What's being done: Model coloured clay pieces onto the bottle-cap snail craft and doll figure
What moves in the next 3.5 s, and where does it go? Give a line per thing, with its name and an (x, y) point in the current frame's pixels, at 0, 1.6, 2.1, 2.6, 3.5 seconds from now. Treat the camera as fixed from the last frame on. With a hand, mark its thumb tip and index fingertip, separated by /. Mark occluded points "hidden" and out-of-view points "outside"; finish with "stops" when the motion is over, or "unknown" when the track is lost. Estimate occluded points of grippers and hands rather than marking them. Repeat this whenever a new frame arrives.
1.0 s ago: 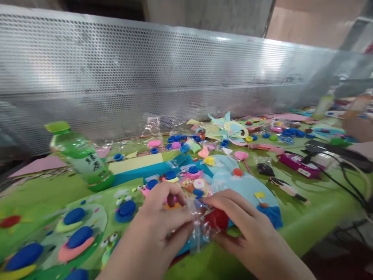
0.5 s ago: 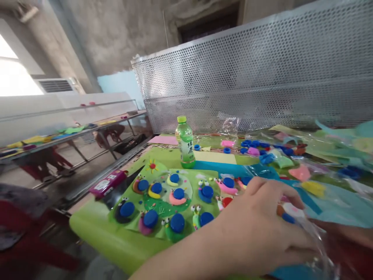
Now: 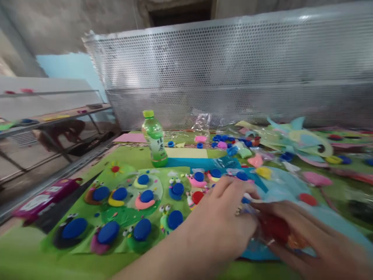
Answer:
red clay in a clear plastic bag: (273, 227) (291, 180) (287, 165) stops
left hand: (250, 220)/(244, 234) (253, 207)/(260, 197) unknown
right hand: (265, 230)/(258, 211) (289, 178)/(284, 169) (274, 221)/(277, 224) (265, 240)/(264, 217) outside/(280, 272)

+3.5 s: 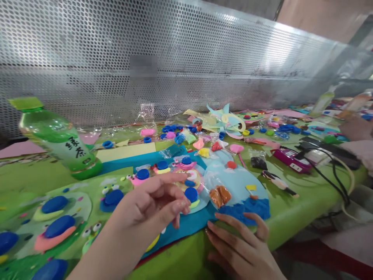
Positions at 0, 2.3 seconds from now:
right hand: (211, 249)/(208, 237) (185, 198)/(179, 178)

